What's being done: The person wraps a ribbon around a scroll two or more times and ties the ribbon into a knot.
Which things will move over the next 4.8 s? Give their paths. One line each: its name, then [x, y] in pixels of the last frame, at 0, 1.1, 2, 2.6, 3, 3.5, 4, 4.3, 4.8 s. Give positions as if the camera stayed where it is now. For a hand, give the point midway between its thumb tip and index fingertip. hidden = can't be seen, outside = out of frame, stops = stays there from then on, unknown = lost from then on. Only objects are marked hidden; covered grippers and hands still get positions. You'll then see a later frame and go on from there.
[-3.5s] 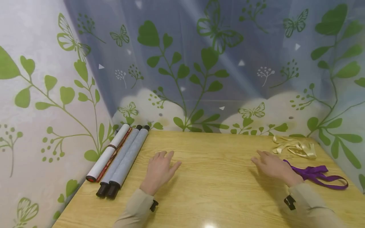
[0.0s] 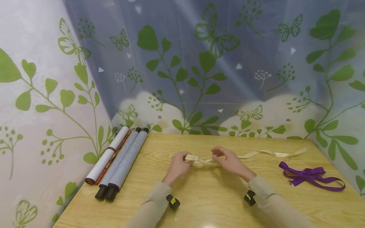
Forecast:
cream satin ribbon: [209, 162] [201, 168] [204, 168] [206, 176] [205, 177] [210, 177] [213, 176] [211, 180] [209, 176]
left hand: [193, 157] [157, 145] [169, 165] [166, 168] [170, 169] [171, 170] [164, 169] [172, 170] [167, 170]
right hand: [210, 152] [242, 173] [241, 176] [242, 169] [236, 169] [250, 179] [267, 176] [247, 173] [248, 177]

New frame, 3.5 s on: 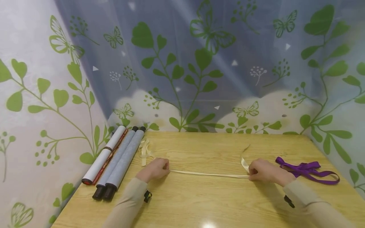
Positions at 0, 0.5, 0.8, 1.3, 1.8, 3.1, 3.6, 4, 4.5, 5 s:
left hand: [169, 168] [162, 168] [169, 168] [165, 168] [157, 168] [150, 154] [138, 156] [130, 156] stops
right hand: [247, 175] [264, 171] [244, 170] [245, 173] [252, 173] [240, 156] [240, 152] [239, 153] [236, 153] [232, 155]

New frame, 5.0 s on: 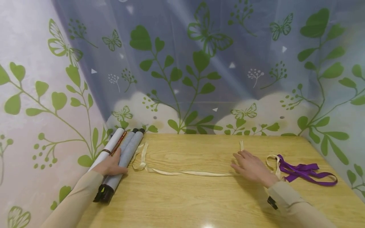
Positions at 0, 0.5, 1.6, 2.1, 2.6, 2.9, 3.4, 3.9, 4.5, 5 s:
cream satin ribbon: [203, 174] [203, 174] [203, 174] [203, 174] [203, 174] [203, 174] [203, 174] [203, 174] [203, 174] [217, 172]
blue-gray double-roll scroll: [123, 161] [129, 159] [177, 159] [193, 162] [202, 162] [203, 162] [203, 162] [205, 163] stops
left hand: [127, 157] [131, 152] [176, 156] [193, 159] [199, 157] [200, 157] [202, 158] [205, 160] [206, 161] [196, 159]
right hand: [230, 157] [226, 156] [203, 158] [198, 152] [203, 151] [204, 151] [203, 152] [205, 155] [206, 157] [212, 160]

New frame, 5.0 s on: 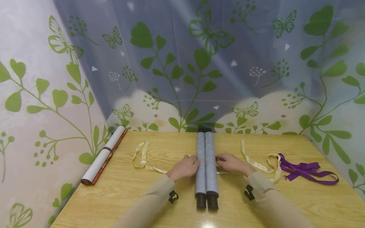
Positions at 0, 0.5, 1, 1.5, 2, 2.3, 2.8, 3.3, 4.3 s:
cream satin ribbon: [219, 172] [218, 170] [216, 163] [217, 161] [218, 160] [217, 159] [216, 151] [204, 138] [204, 142]
left hand: [197, 157] [188, 166] [188, 159] [188, 157] [183, 155] [184, 150] [195, 140] [199, 134] [202, 135]
right hand: [213, 159] [218, 165] [218, 159] [219, 156] [226, 154] [223, 149] [215, 137] [205, 136] [200, 136]

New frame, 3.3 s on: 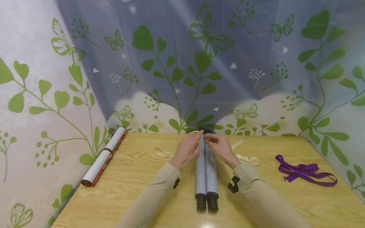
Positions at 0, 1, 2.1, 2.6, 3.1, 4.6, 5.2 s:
cream satin ribbon: [205, 137] [203, 141] [204, 138] [205, 139] [202, 147] [206, 150] [206, 152]
left hand: [199, 135] [202, 136] [203, 144] [204, 145] [198, 141] [169, 137] [152, 134]
right hand: [205, 137] [200, 137] [203, 135] [204, 135] [207, 132] [260, 117] [269, 120]

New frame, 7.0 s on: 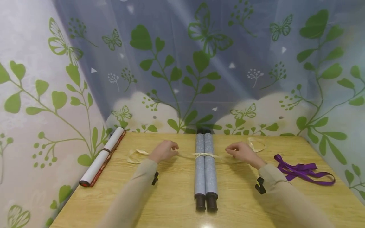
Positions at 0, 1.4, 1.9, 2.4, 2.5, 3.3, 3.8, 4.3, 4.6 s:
left hand: [179, 150] [173, 138] [187, 126] [195, 127] [195, 127] [197, 129] stops
right hand: [224, 148] [237, 145] [246, 133] [242, 113] [238, 112] [201, 108] [201, 125] [198, 129] [196, 130]

